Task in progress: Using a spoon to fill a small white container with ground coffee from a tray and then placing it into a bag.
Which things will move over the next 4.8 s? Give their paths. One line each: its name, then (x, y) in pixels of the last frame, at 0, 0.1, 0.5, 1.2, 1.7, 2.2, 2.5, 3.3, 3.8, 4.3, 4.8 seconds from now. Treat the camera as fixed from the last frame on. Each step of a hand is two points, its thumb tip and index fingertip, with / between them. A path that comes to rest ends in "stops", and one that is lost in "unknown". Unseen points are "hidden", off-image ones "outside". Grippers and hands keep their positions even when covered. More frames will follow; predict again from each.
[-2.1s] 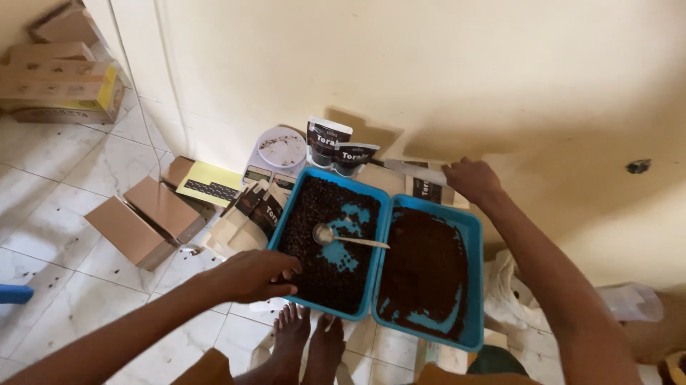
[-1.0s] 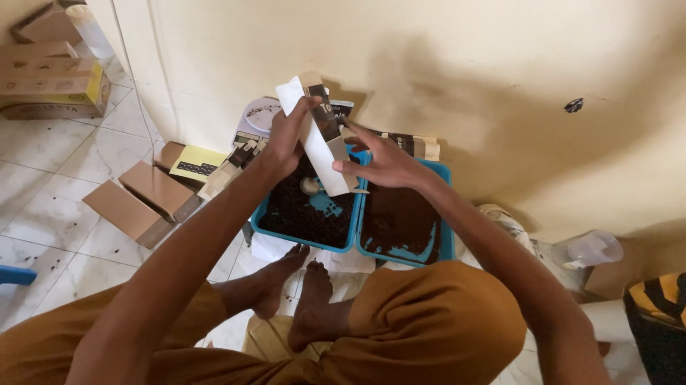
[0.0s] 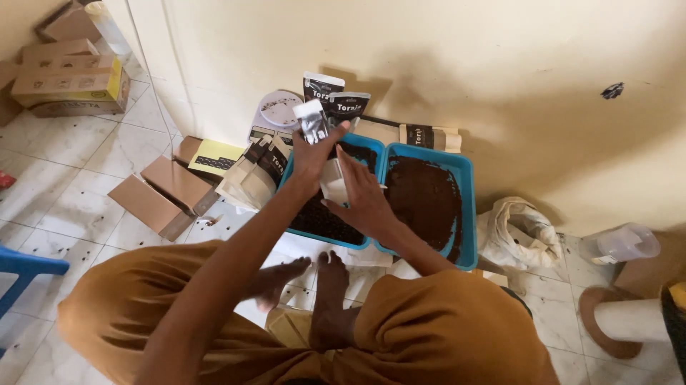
cream and brown Toraja coffee pouch: (325, 153) (318, 139) (288, 104) (270, 131) (286, 129) (282, 125) (286, 155) (290, 195) (288, 210) stops
metal spoon: (381, 187) (381, 187) (381, 187) (346, 180) (351, 180) (362, 163) (371, 151) (350, 151) (341, 191) (340, 187) (343, 193)
left hand: (349, 123)/(312, 129) (342, 111)/(310, 115) (314, 132)/(281, 88) (291, 155)/(265, 116) (300, 159)/(280, 109) (288, 157)/(272, 109) (297, 181)/(281, 135) (306, 212)/(280, 181) (300, 231)/(278, 195) (303, 234)/(279, 199) (306, 228)/(278, 199)
right hand: (323, 200)/(337, 148) (335, 189)/(344, 141) (390, 164)/(388, 153) (376, 192)/(366, 182) (360, 190)/(366, 187) (369, 169)/(376, 175) (387, 162)/(385, 165) (365, 168)/(363, 165) (355, 207)/(351, 202) (362, 202)/(356, 200) (366, 205)/(360, 204)

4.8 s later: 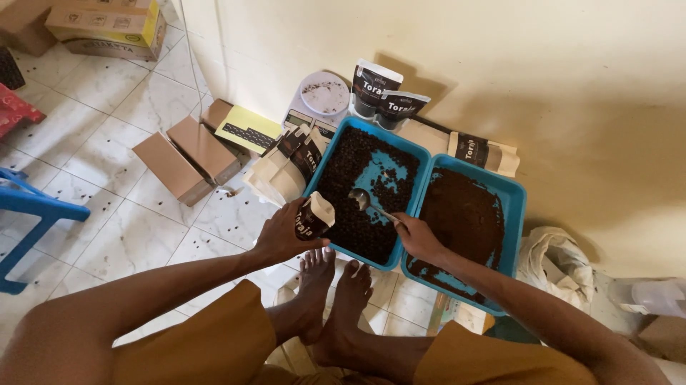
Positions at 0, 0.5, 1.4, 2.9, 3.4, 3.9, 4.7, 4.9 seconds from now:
metal spoon: (379, 211) (386, 211) (350, 203) (388, 226) (382, 206) (356, 204) (379, 228) (382, 227)
left hand: (332, 241)/(305, 200) (328, 239)/(297, 195) (328, 233)/(295, 189) (321, 250)/(302, 204) (320, 250)/(300, 205) (320, 248)/(298, 202) (316, 253)/(302, 204) (317, 254)/(302, 206)
right hand: (397, 221)/(390, 217) (402, 221)/(396, 221) (378, 227)/(369, 213) (404, 236)/(397, 234) (403, 215)/(394, 211) (384, 229)/(376, 214) (393, 242)/(389, 235) (395, 237)/(390, 231)

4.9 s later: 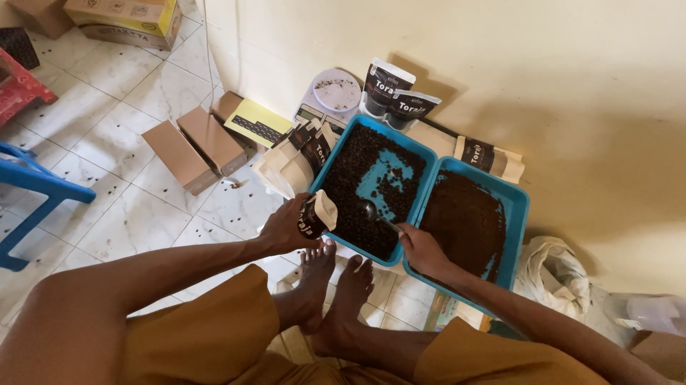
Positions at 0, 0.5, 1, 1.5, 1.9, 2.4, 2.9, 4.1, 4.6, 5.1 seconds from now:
metal spoon: (388, 222) (392, 216) (356, 210) (390, 207) (397, 224) (392, 225) (394, 223) (377, 197) (397, 211) (380, 214)
right hand: (401, 233)/(396, 227) (411, 229)/(402, 226) (383, 226)/(373, 220) (406, 227)/(402, 217) (411, 241)/(409, 232) (410, 236)/(402, 230) (413, 232)/(405, 231) (398, 217)/(392, 204) (410, 225)/(406, 220) (394, 224)/(389, 218)

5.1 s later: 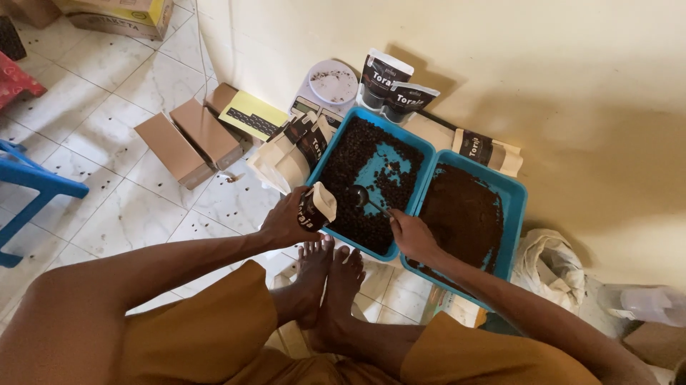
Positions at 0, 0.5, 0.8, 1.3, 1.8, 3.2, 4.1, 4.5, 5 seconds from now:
metal spoon: (378, 207) (383, 212) (382, 215) (390, 202) (354, 201) (383, 208) (390, 210) (392, 206) (364, 196)
right hand: (392, 218)/(388, 212) (397, 223)/(392, 221) (396, 223)/(391, 222) (405, 213)/(398, 211) (378, 219)/(371, 209) (398, 223)/(392, 216) (402, 215)/(396, 211) (408, 207)/(398, 202) (386, 208)/(375, 202)

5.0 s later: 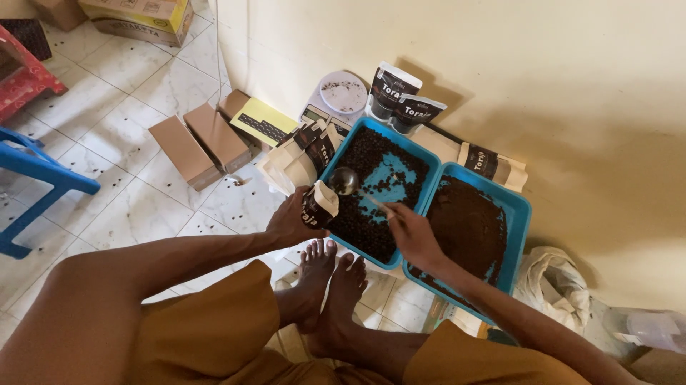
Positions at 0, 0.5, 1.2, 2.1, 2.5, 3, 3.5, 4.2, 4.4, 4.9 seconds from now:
metal spoon: (371, 199) (390, 197) (378, 219) (397, 211) (374, 200) (402, 203) (419, 197) (384, 213) (390, 211) (397, 204)
right hand: (392, 212)/(382, 206) (407, 212)/(402, 205) (392, 235)/(386, 228) (412, 220)/(404, 219) (393, 214)/(384, 207) (417, 219)/(412, 210) (431, 212)/(426, 206) (396, 224)/(390, 219) (403, 220)/(395, 217) (415, 215)/(409, 214)

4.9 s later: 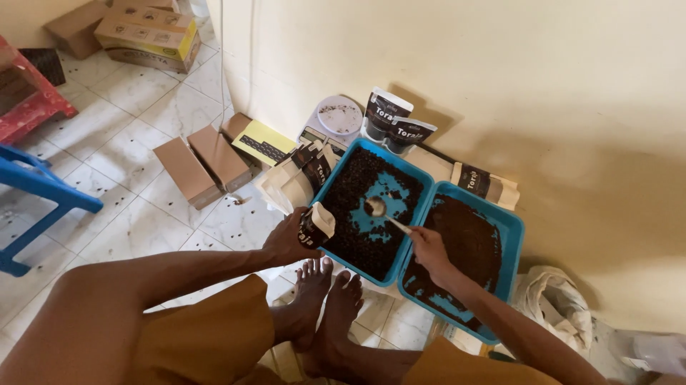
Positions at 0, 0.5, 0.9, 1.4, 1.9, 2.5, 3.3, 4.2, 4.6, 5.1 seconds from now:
cream and brown Toraja coffee pouch: (315, 227) (316, 223) (321, 220) (211, 79) (66, 113) (186, 89) (324, 163) (312, 182) (326, 188) (323, 190)
metal spoon: (394, 222) (359, 217) (418, 213) (398, 235) (393, 234) (399, 233) (405, 228) (392, 239) (395, 243) (401, 245)
left hand: (324, 253)/(310, 209) (325, 251)/(310, 207) (320, 249)/(325, 196) (255, 92)/(238, 70) (131, 137)/(51, 97) (239, 92)/(130, 20) (356, 189)/(327, 139) (336, 202)/(316, 164) (350, 213)/(327, 172) (347, 214)/(328, 176)
right hand: (412, 233)/(406, 232) (382, 238)/(373, 227) (437, 229)/(435, 221) (415, 248)/(412, 245) (403, 247)/(406, 249) (412, 240)/(411, 239) (409, 238)/(408, 230) (407, 252)/(402, 246) (414, 255)/(406, 249) (425, 259)/(417, 253)

